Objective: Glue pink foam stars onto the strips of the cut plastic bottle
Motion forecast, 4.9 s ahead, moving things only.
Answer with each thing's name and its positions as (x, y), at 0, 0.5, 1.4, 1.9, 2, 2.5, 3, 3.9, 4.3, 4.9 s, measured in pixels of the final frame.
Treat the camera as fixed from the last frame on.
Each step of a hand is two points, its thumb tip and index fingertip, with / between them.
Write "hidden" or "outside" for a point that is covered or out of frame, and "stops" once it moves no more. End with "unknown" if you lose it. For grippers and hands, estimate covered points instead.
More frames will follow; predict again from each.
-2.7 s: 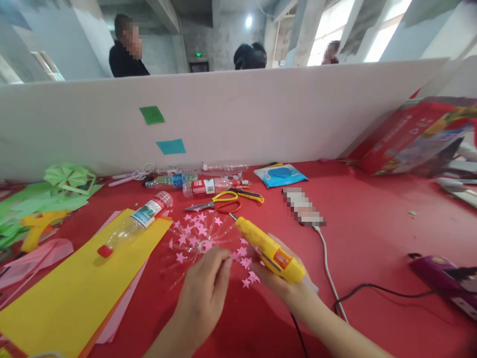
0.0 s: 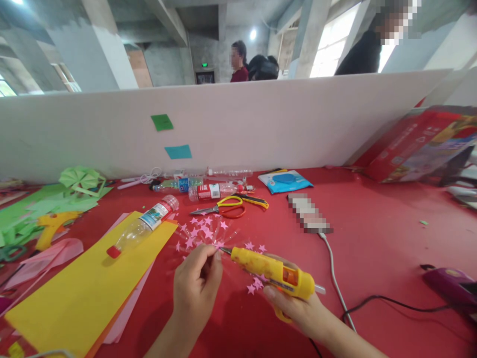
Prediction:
yellow hot glue gun: (273, 273) (271, 272) (259, 228) (240, 238) stops
pink foam star: (219, 246) (218, 245) (227, 249) (236, 267) (237, 271) (230, 270) (230, 253) (229, 266) stops
left hand: (217, 256)/(219, 263) (214, 254)/(220, 261) (224, 251)/(221, 266) (233, 267)/(230, 278) (232, 272)/(230, 284) (226, 267)/(223, 284) (221, 265)/(222, 252) (223, 273)/(229, 263) (223, 271)/(224, 264) (219, 263)/(227, 255)
right hand: (262, 287)/(257, 258) (260, 284)/(255, 279) (266, 237)/(263, 226) (249, 272)/(240, 274) (247, 277)/(239, 279) (242, 272)/(234, 276) (233, 251)/(237, 255) (239, 268)/(232, 271) (240, 265)/(233, 270) (236, 263)/(236, 268)

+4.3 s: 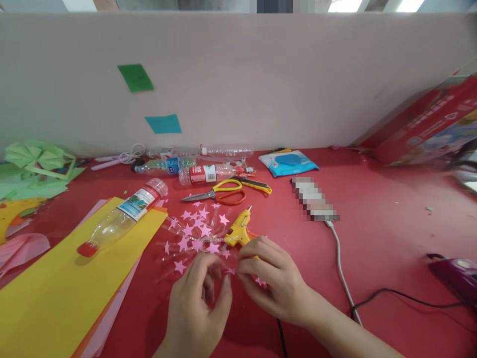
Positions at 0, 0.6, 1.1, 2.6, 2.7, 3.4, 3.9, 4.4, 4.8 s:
yellow hot glue gun: (240, 230) (240, 230) (240, 230) (240, 230) (240, 230) (238, 230) (255, 219) (269, 208) (271, 210)
pink foam star: (231, 271) (230, 269) (232, 268) (230, 270) (230, 270) (226, 258) (218, 255) hidden hidden
left hand: (222, 274)/(224, 267) (218, 265)/(227, 256) (223, 267)/(230, 263) (226, 272)/(233, 272) (226, 272)/(231, 272) (219, 264)/(222, 265) (214, 258)/(217, 258) (217, 259)/(218, 260) (214, 257)/(217, 265)
right hand: (244, 270)/(236, 278) (238, 267)/(239, 274) (243, 266)/(240, 275) (240, 268)/(237, 277) (239, 266)/(235, 274) (246, 249)/(246, 239) (268, 221)/(263, 209) (277, 212)/(272, 211) (277, 223)/(280, 212)

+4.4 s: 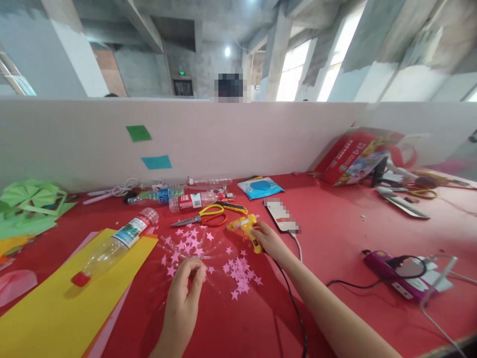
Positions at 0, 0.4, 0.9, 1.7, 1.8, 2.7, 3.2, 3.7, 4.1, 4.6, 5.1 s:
left hand: (203, 268)/(204, 271) (200, 266)/(202, 274) (198, 267)/(201, 264) (201, 270)/(202, 268) (198, 271)/(200, 269) (172, 262)/(171, 270) (207, 295)/(213, 304) (221, 307)/(227, 318) (228, 301)/(236, 301) (224, 289)/(224, 316) (140, 266)/(155, 265)
right hand: (251, 229)/(248, 228) (254, 239)/(256, 230) (231, 255)/(222, 253) (210, 274)/(207, 280) (209, 274)/(204, 274) (231, 247)/(224, 250) (240, 257)/(241, 260) (240, 250)/(243, 257) (241, 272)/(235, 276) (230, 287)/(224, 293) (241, 246)/(241, 254)

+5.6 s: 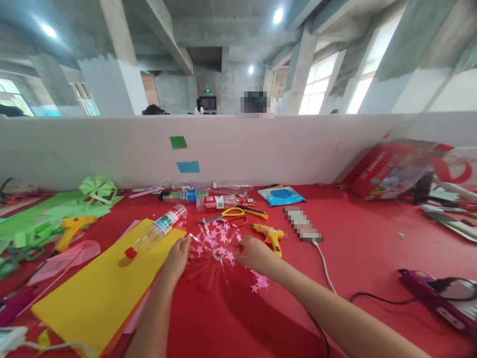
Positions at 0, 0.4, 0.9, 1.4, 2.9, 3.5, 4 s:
cut clear plastic bottle with pink stars on its strips: (218, 252) (219, 249) (227, 234) (231, 240) (232, 245) (231, 243) (228, 247)
left hand: (191, 236)/(191, 243) (200, 239)/(198, 243) (215, 238)/(220, 238) (225, 245)/(228, 235) (224, 248)/(226, 240) (225, 250)/(226, 244) (221, 250)/(225, 240)
right hand: (238, 256)/(235, 252) (227, 243)/(224, 248) (240, 228)/(240, 238) (252, 236)/(245, 227) (247, 253)/(239, 246) (246, 253)/(240, 245) (251, 254)/(246, 248)

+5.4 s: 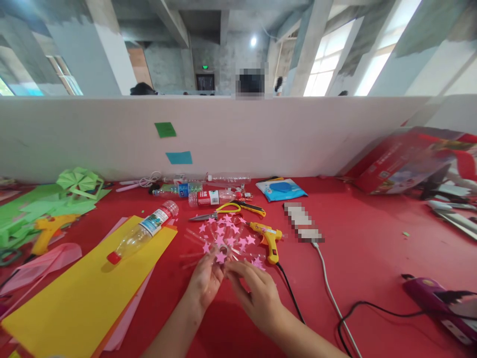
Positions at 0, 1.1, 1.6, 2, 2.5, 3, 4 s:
left hand: (221, 244)/(223, 241) (216, 250)/(218, 239) (220, 252)/(222, 241) (221, 252)/(224, 243) (216, 250)/(217, 243) (213, 249)/(215, 240) (220, 249)/(220, 245)
right hand: (232, 277)/(223, 270) (244, 278)/(233, 276) (228, 272)/(222, 271) (233, 270)/(227, 275) (238, 277)/(233, 281) (238, 267)/(235, 269) (229, 267)/(224, 265)

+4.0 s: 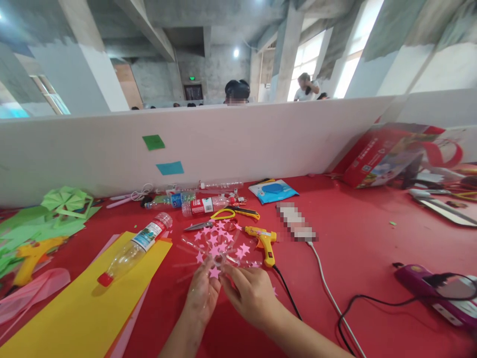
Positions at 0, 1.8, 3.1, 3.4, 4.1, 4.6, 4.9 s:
cut clear plastic bottle with pink stars on its strips: (220, 258) (218, 264) (212, 259) (212, 260) (209, 257) (205, 251) (212, 254)
left hand: (216, 258)/(216, 253) (213, 258)/(212, 258) (208, 256)/(211, 254) (207, 260)/(205, 260) unknown
right hand: (225, 276)/(220, 274) (223, 285)/(219, 289) (252, 249)/(248, 250) (252, 247)/(248, 244) (229, 259)/(222, 257) (226, 249)/(220, 249) (231, 246)/(224, 242)

